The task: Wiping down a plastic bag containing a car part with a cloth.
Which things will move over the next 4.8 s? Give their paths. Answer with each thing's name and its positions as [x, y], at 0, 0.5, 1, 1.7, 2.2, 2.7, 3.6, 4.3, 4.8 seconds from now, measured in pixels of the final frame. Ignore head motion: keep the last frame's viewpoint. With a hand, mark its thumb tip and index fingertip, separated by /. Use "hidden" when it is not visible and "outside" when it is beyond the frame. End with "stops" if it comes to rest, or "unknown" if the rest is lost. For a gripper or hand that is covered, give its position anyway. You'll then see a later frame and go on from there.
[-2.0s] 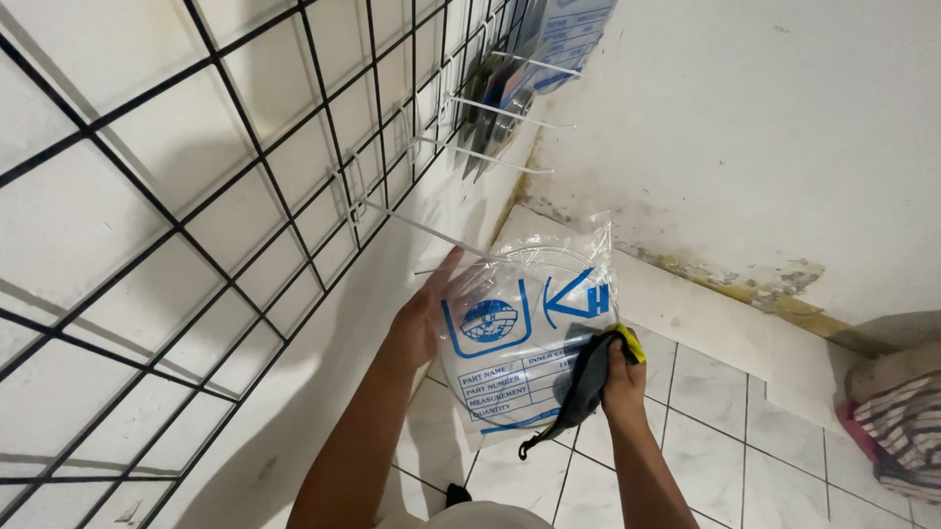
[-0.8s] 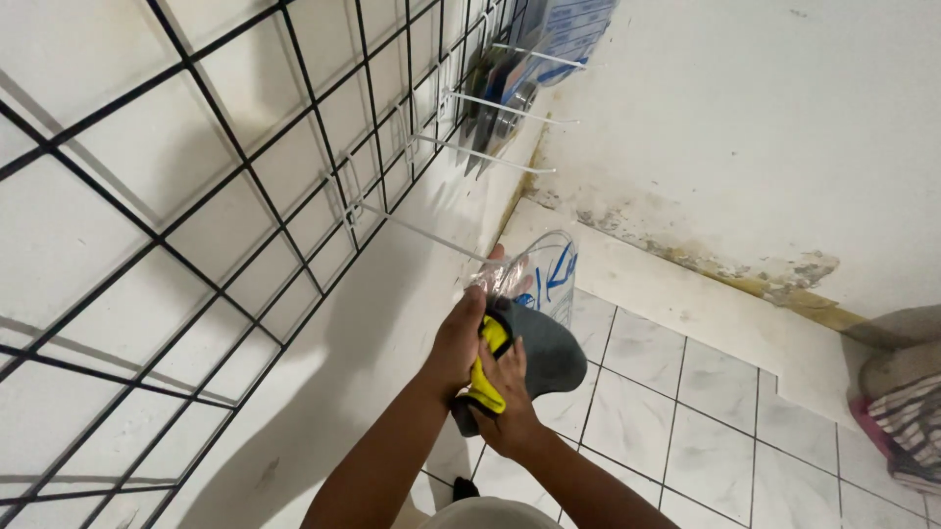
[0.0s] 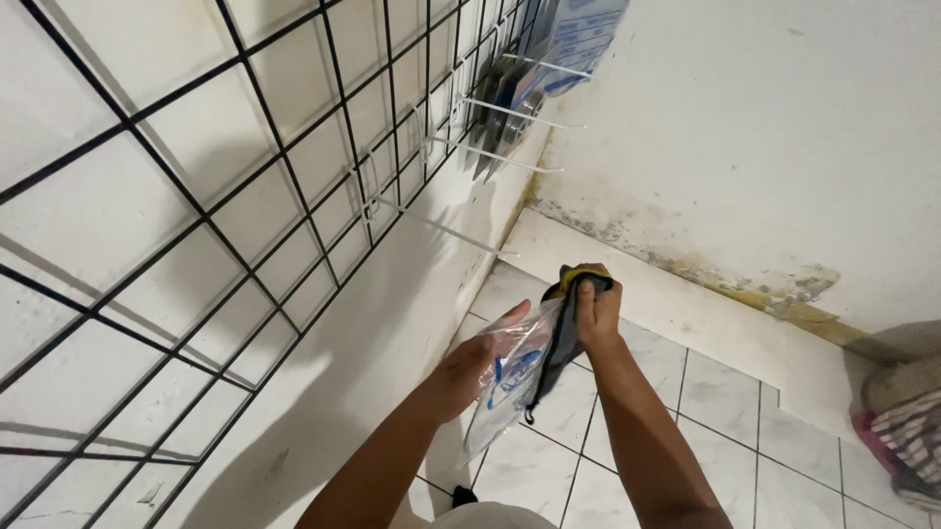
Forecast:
clear plastic bag with blue print containing a coiled cable: [515, 367] [514, 349] [526, 350] [510, 386] [452, 352] [506, 356] [519, 319] [511, 351] [517, 347]
yellow and dark grey cloth: [566, 323] [627, 338] [598, 344] [576, 371] [539, 344] [569, 353] [632, 318] [570, 354] [554, 335]
left hand: [496, 339]/[531, 309] [432, 306]/[472, 269] [425, 317]/[436, 263] [546, 319]/[552, 286] [548, 322]/[568, 294] [516, 298]/[521, 277] [464, 299]/[468, 296] [511, 299]/[521, 287] [536, 310]/[544, 306]
right hand: [586, 281]/[566, 287] [649, 270]/[618, 288] [604, 318]/[602, 307] [568, 353]/[568, 334] [535, 341]/[541, 299] [572, 342]/[565, 330] [657, 323]/[652, 290] [574, 333]/[558, 308] [550, 332]/[548, 286]

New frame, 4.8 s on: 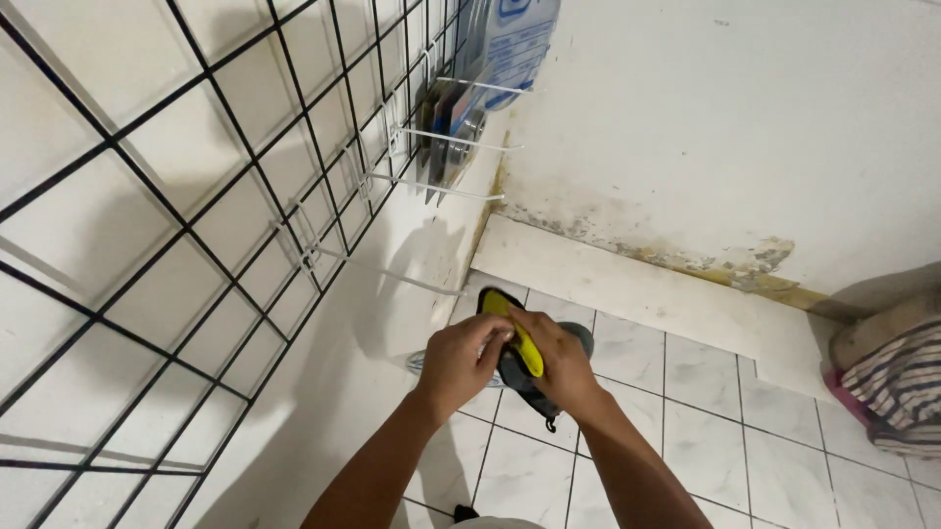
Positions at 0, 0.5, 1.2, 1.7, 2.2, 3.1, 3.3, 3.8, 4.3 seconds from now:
clear plastic bag with blue print containing a coiled cable: [488, 376] [489, 362] [483, 349] [482, 383] [417, 353] [492, 393] [482, 386] [509, 334] [498, 359]
yellow and dark grey cloth: [525, 357] [562, 353] [540, 356] [536, 368] [520, 359] [559, 361] [590, 352] [599, 325] [559, 363]
left hand: [501, 336]/[509, 331] [444, 315]/[455, 317] [382, 309]/[392, 307] [485, 330]/[478, 295] [504, 337]/[505, 329] [474, 360]/[478, 360] [449, 353]/[453, 351] [419, 339]/[426, 334] [442, 349]/[454, 303]
right hand: [521, 354]/[510, 310] [569, 348]/[556, 328] [562, 337]/[561, 310] [547, 358]/[523, 333] [525, 351]/[515, 314] [562, 370]/[535, 343] [606, 345]/[589, 320] [642, 336]/[630, 303] [572, 331]/[571, 307]

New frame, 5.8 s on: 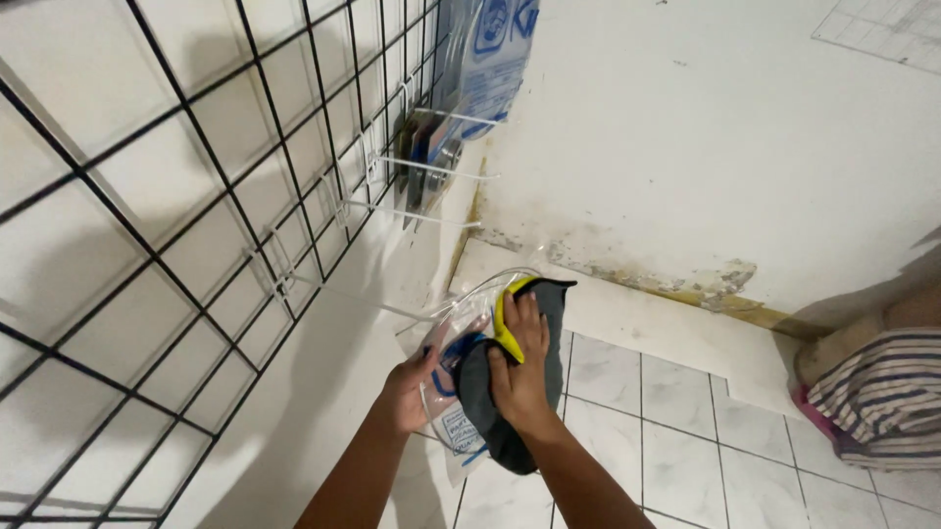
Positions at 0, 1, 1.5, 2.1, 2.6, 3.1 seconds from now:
clear plastic bag with blue print containing a coiled cable: [473, 350] [453, 341] [462, 319] [449, 316] [456, 310] [463, 329]
yellow and dark grey cloth: [512, 367] [490, 364] [490, 385] [483, 391] [461, 420] [506, 369]
left hand: [434, 352]/[463, 324] [403, 335]/[417, 300] [398, 325]/[419, 282] [390, 331]/[407, 286] [389, 318]/[404, 277] [416, 340]/[433, 303]
right hand: [489, 350]/[504, 299] [487, 343]/[493, 293] [444, 420]/[452, 371] [487, 369]/[495, 327] [453, 443]/[453, 395] [481, 379]/[492, 328]

